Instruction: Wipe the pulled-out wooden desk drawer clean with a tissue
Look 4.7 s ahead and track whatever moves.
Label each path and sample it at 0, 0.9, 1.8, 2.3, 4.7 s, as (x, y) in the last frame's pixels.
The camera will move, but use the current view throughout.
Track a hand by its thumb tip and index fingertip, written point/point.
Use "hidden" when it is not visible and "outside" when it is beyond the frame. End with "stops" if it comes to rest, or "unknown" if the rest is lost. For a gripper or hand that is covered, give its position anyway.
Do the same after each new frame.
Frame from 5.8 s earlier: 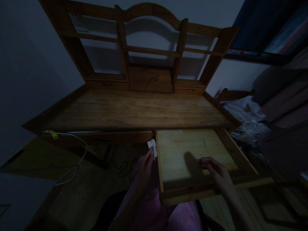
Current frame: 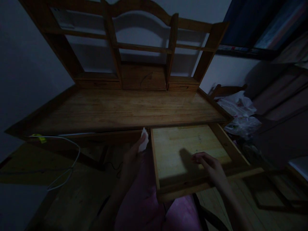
white tissue: (144, 140) (158, 171) (156, 152) (157, 177) (148, 176)
left hand: (146, 151)/(147, 140) (156, 176)/(162, 170) (147, 161)/(158, 146) (148, 184)/(162, 173) (151, 183)/(155, 183)

